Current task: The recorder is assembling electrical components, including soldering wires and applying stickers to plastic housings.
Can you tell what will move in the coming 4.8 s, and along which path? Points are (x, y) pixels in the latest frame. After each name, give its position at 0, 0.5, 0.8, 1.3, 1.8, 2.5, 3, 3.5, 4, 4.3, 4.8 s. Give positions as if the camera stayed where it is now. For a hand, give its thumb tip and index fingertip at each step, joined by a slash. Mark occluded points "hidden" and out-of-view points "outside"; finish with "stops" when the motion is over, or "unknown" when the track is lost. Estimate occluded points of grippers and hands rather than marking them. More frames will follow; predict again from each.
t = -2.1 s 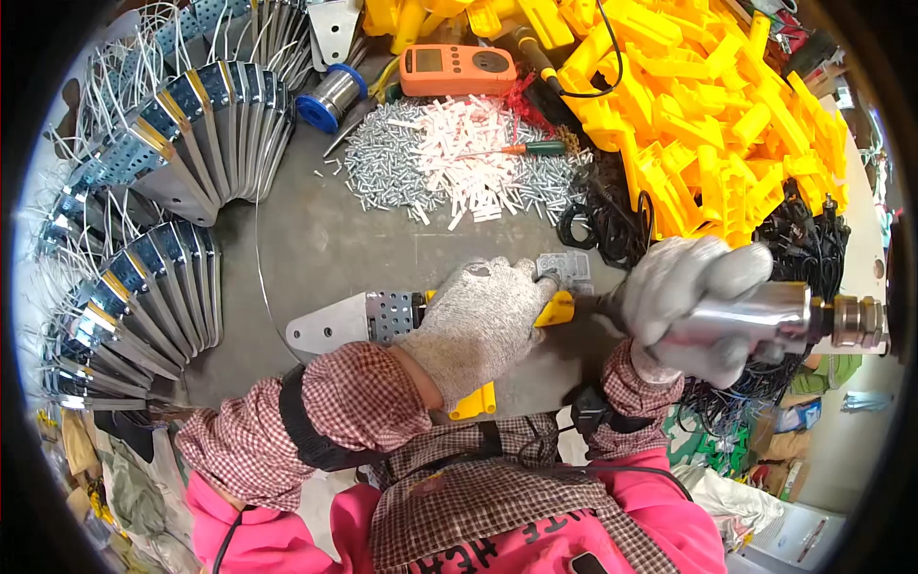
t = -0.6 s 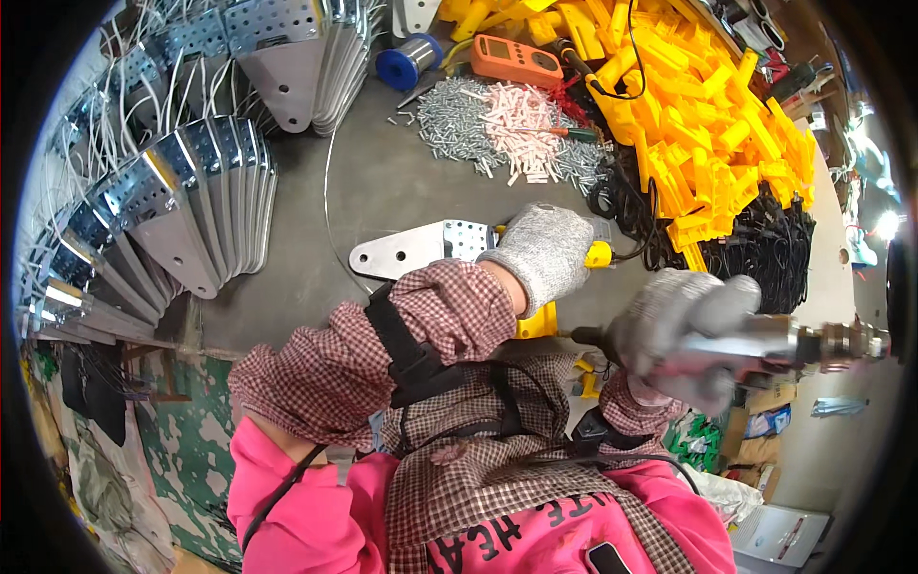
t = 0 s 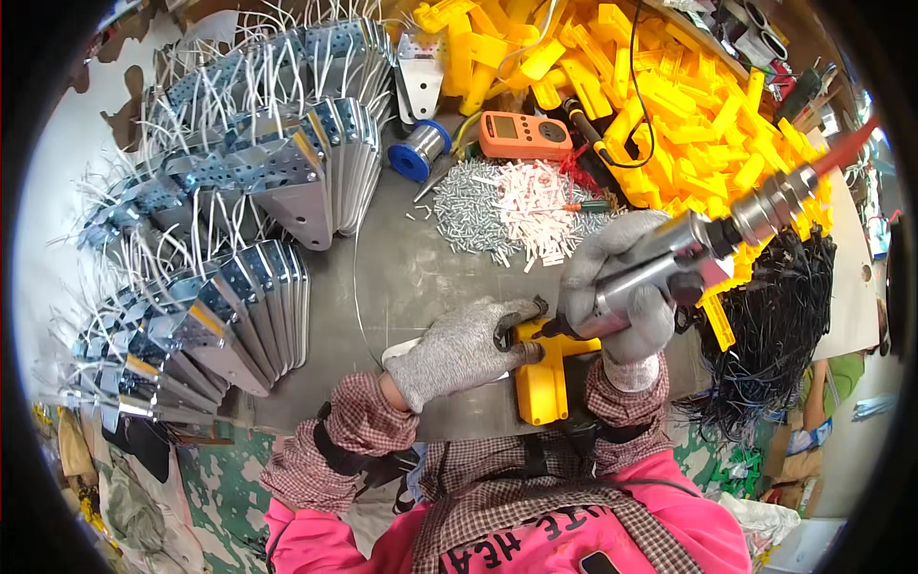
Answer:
silver pneumatic screwdriver: (657, 270) (661, 282) (689, 281) (722, 304) stops
yellow pipe welder with cord: (534, 349) (536, 346) (527, 342) (529, 374) (528, 376) (551, 365) stops
left hand: (537, 353)/(535, 309) (540, 358)/(547, 317) (526, 359)/(518, 313) (565, 391)/(574, 343) (460, 390)/(478, 411) (573, 241)/(579, 233) (559, 289)/(575, 272) (561, 334)/(560, 328) (556, 345)/(552, 338) (550, 344)/(543, 327) (544, 397)/(545, 340)
right hand: (631, 279)/(606, 223) (599, 367)/(579, 274) (713, 258)/(665, 238) (634, 239)/(642, 235) (594, 289)/(575, 263) (598, 236)/(600, 229) (626, 265)/(626, 252) (568, 391)/(562, 371) (571, 388)/(567, 371) (568, 385)/(567, 369) (576, 382)/(570, 366)

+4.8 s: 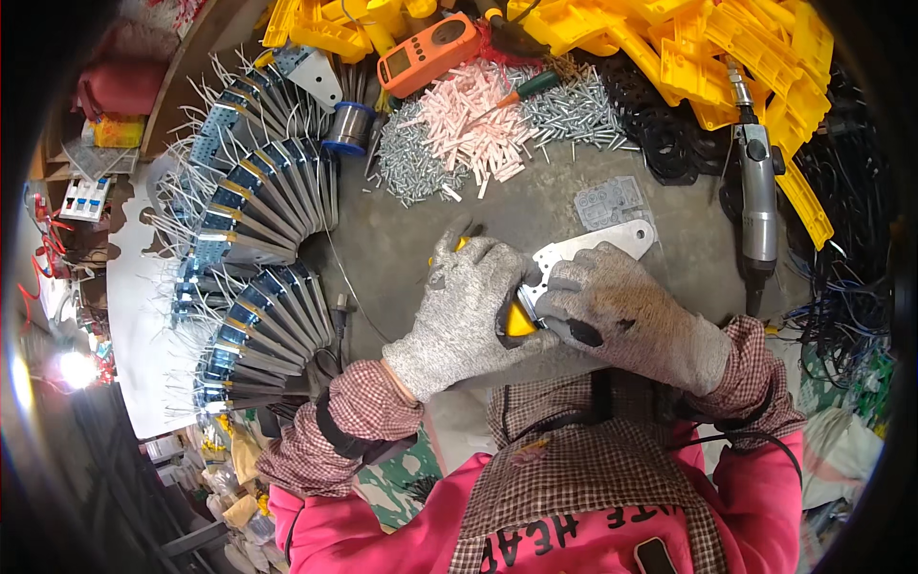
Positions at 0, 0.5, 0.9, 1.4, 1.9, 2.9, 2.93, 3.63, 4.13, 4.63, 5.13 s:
silver pneumatic screwdriver: (757, 197) (757, 197) (758, 192) (643, 224) (633, 227) (618, 199) (614, 199) (584, 191) (627, 195) (600, 220) (601, 226)
yellow pipe welder with cord: (514, 316) (506, 316) (502, 314) (500, 316) (508, 318) (502, 306) (502, 306) (501, 309) (477, 334) (482, 334) (489, 339)
left hand: (545, 341)/(527, 275) (538, 323)/(515, 277) (541, 322)/(512, 281) (538, 321)/(511, 277) (550, 331)/(515, 279) (517, 298)/(513, 274) (516, 298)/(513, 274) (528, 311)/(516, 253) (464, 381)/(434, 342) (453, 377)/(421, 357) (443, 386)/(426, 349)
right hand: (567, 325)/(552, 307) (704, 244)/(726, 192) (768, 200)/(731, 139) (687, 176)/(670, 147) (675, 187)/(658, 171) (688, 164)/(659, 125) (688, 168)/(659, 126) (671, 161)/(632, 140) (738, 177)/(680, 97) (653, 184)/(629, 146) (662, 189)/(637, 154)

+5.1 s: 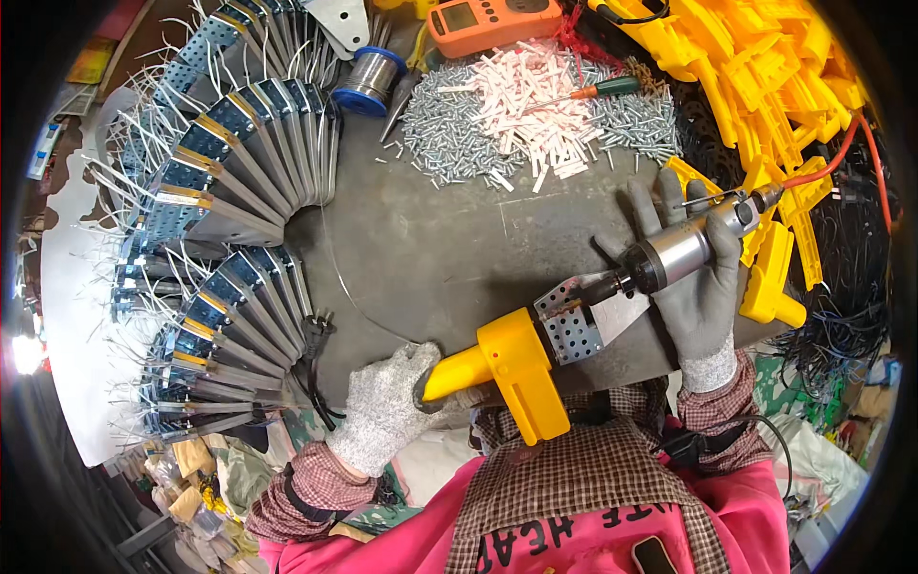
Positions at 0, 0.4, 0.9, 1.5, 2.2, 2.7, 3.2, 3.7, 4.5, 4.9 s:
silver pneumatic screwdriver: (681, 250) (685, 256) (698, 289) (709, 289) (842, 332) (804, 260) (803, 253) (836, 222) (846, 285) (846, 285)
yellow pipe welder with cord: (514, 349) (511, 344) (509, 340) (512, 334) (644, 269) (644, 269) (644, 269) (644, 269) (589, 347) (491, 307)
yellow plastic housing half: (769, 281) (769, 281) (769, 281) (769, 281) (769, 281) (730, 287) (756, 100) hidden hidden hidden
left hand: (451, 399)/(434, 358) (457, 398)/(434, 354) (465, 392)/(432, 359) (470, 388)/(435, 351) (508, 337)/(503, 290) (697, 378)/(742, 338) (779, 248)/(823, 226) unknown
right hand: (720, 220)/(697, 180) (729, 225)/(699, 165) (742, 262)/(717, 208) (739, 257)/(710, 207) (855, 310)/(831, 283) (819, 229)/(790, 206) (796, 218)/(797, 200) (785, 243)/(807, 210) (289, 361)/(283, 353) unknown

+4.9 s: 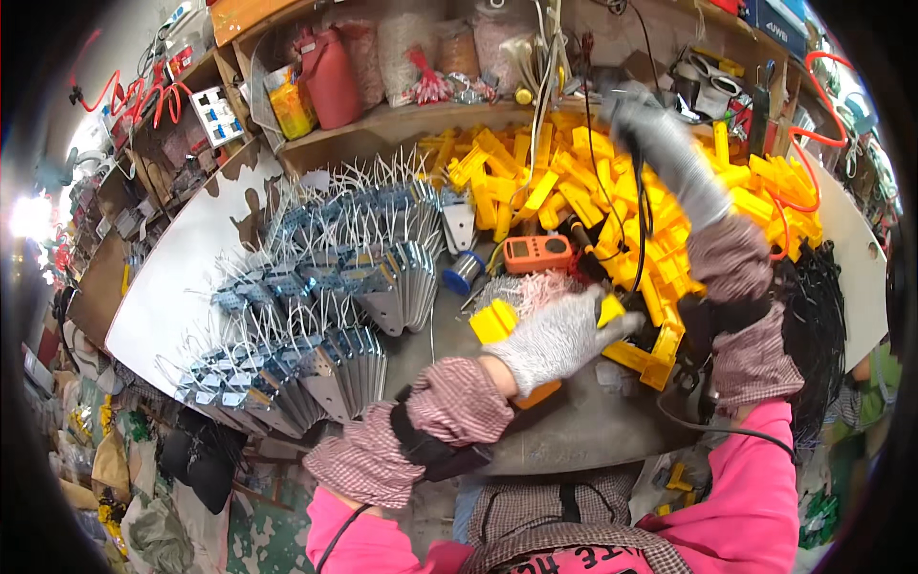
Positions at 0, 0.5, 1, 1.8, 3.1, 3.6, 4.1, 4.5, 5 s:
yellow pipe welder with cord: (524, 352) (510, 372) (505, 370) (508, 336) (508, 336) (508, 336) (508, 336) (508, 336) (508, 362)
white sheet of green stickers: hidden hidden hidden (650, 105) (490, 367) (478, 348) (446, 301) stops
left hand: (621, 321)/(592, 315) (591, 368)/(567, 351) (484, 431)/(456, 383) (513, 462)/(510, 432) (483, 340)/(477, 318) (485, 307)/(472, 285) (474, 445)/(464, 396) (478, 476)/(459, 416) (508, 400)/(497, 340)
right hand: (600, 111)/(587, 108) (552, 219)/(555, 213) (552, 239)/(548, 243) (638, 95)/(640, 97) (496, 328)/(497, 303) (508, 289)/(509, 280) (504, 328)/(509, 318) (534, 263)/(525, 257) (561, 242)/(555, 228)

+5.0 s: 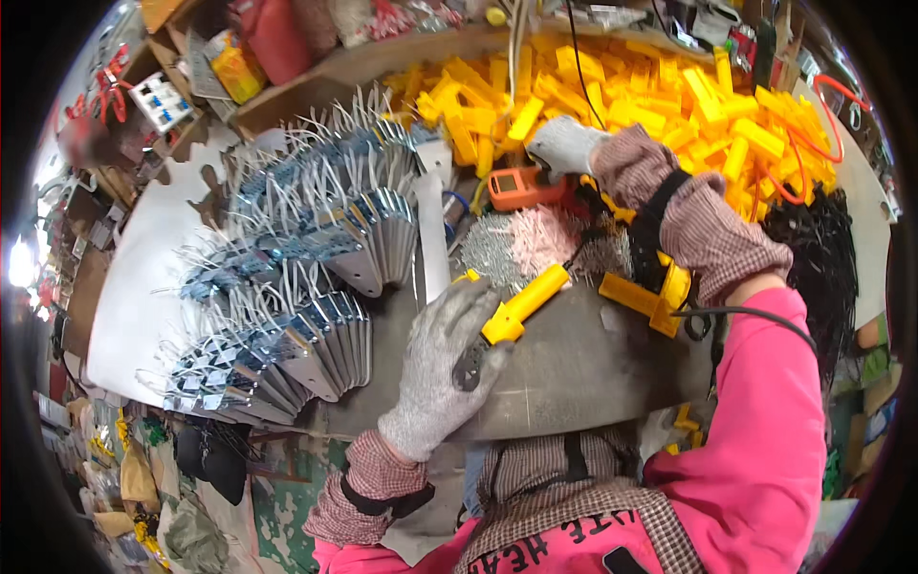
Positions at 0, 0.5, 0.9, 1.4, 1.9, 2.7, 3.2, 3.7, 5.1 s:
yellow pipe welder with cord: (501, 324) (292, 498) outside hidden hidden hidden hidden hidden hidden
yellow plastic housing half: hidden hidden hidden (612, 372) (612, 372) (584, 427) (645, 413) hidden hidden
right hand: (551, 175)/(544, 160) (719, 270)/(708, 255) (605, 448)/(585, 398) (736, 470)/(727, 479) (598, 421)/(593, 423) (590, 366)/(589, 355) (657, 393)/(654, 394) unknown

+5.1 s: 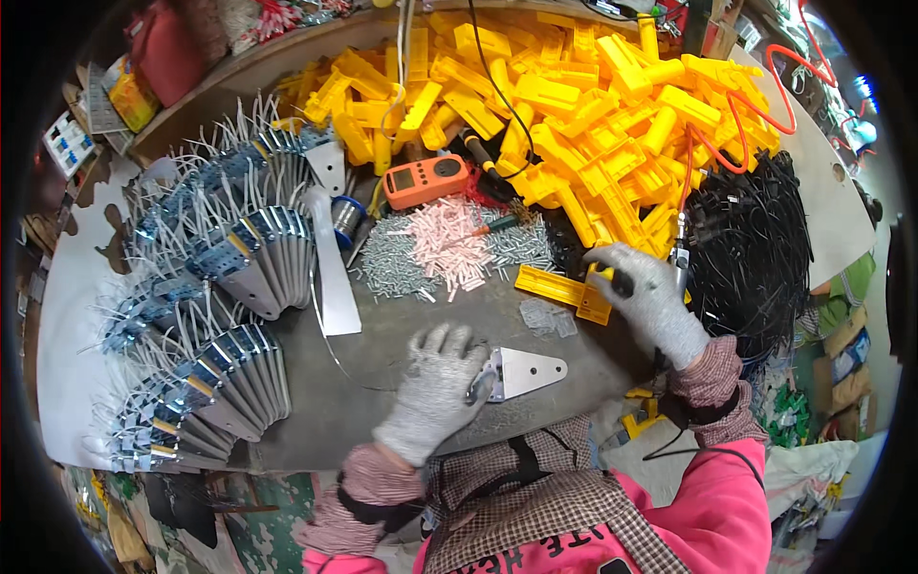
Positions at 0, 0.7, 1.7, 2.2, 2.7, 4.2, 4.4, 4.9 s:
yellow plastic housing half: (577, 294) (577, 294) (577, 294) (572, 286) (415, 366) (451, 408) stops
metal heating plate with wires: (516, 373) (516, 351) (524, 350) (517, 359) (508, 355) (507, 364) stops
black ring gasket: hidden (623, 312) (428, 372) (476, 377) (467, 368) (470, 372) (468, 369) hidden
left hand: (489, 386)/(487, 346) (502, 402)/(480, 321) (450, 408)/(424, 339) (489, 420)/(479, 333) (377, 341)/(394, 347) (463, 449)/(483, 389) (468, 413)/(478, 376) (465, 455)/(477, 373)
right hand: (590, 285)/(594, 263) (604, 350)/(603, 340) (465, 383)/(456, 366) (613, 316)/(578, 273) (566, 413)/(542, 324) (492, 372)/(481, 358) (491, 378)/(471, 355) (505, 292)/(496, 278)

